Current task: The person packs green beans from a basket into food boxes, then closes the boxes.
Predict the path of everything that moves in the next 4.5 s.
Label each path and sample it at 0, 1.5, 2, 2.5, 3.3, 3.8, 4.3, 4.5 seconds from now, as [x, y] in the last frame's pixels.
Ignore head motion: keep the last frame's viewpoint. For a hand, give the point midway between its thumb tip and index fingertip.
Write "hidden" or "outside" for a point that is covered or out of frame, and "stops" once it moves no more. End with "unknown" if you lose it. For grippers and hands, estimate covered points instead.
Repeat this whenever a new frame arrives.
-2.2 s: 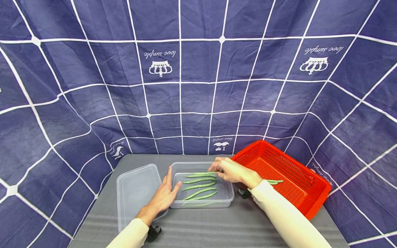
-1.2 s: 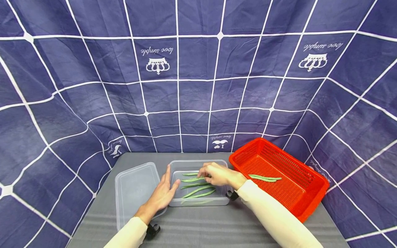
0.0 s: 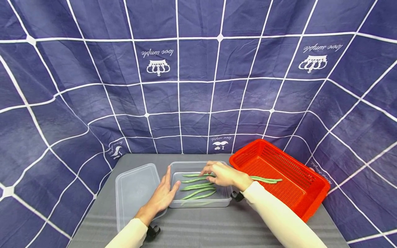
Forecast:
right hand: [201, 179] [231, 165] [244, 166] [251, 169] [256, 182] [260, 183] [262, 180] [262, 180]

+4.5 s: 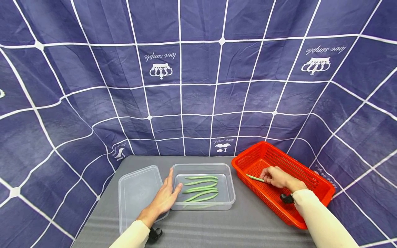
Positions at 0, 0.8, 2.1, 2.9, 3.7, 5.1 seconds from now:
green bean: [260, 180] [259, 172] [250, 161] [236, 164] [221, 167] [202, 174]
right hand: [265, 183] [264, 176] [255, 166] [240, 167] [224, 169] [204, 176]

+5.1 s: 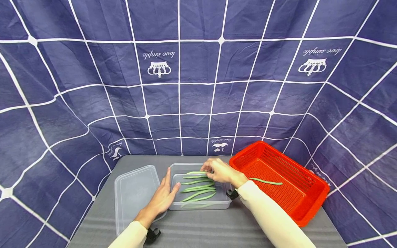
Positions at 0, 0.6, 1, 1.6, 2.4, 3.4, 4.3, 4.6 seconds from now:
green bean: [200, 173] [197, 177] [199, 183] stops
right hand: [202, 175] [199, 179] [200, 178] [206, 170] [226, 163] [253, 169] [260, 182] [262, 183]

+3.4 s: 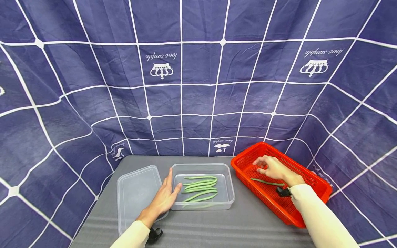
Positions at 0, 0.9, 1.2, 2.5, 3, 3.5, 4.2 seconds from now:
green bean: [267, 183] [267, 183] [263, 180] [263, 173] [261, 170] [259, 166] [249, 162]
right hand: [255, 170] [262, 183] [264, 184] [265, 178] [264, 175] [260, 170] [251, 167]

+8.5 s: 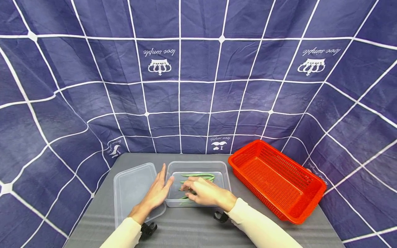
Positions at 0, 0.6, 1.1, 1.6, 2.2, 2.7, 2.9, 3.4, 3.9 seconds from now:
clear plastic lid: [138, 195] [138, 195] [138, 195] [138, 195] [138, 196] [137, 195] [135, 196] [131, 184] [125, 169]
left hand: [165, 172] [140, 176] [122, 183] [116, 188] [120, 188] [116, 187] [115, 187] [106, 179] [96, 170]
right hand: [180, 195] [160, 190] [142, 184] [138, 180] [138, 183] [137, 185] [137, 184] [134, 175] [136, 161]

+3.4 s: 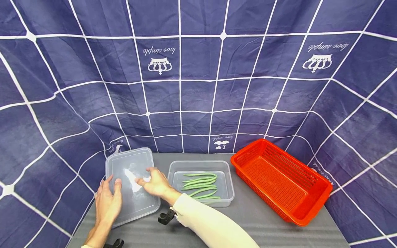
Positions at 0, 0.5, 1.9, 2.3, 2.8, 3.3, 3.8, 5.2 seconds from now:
clear plastic lid: [132, 185] [126, 169] [144, 149] [155, 150] [166, 156] [174, 160] [182, 163] [186, 177]
left hand: [108, 179] [97, 171] [118, 155] [130, 161] [141, 166] [149, 173] [156, 177] [152, 164]
right hand: [136, 175] [137, 161] [163, 147] [175, 150] [186, 154] [193, 160] [197, 164] [208, 167]

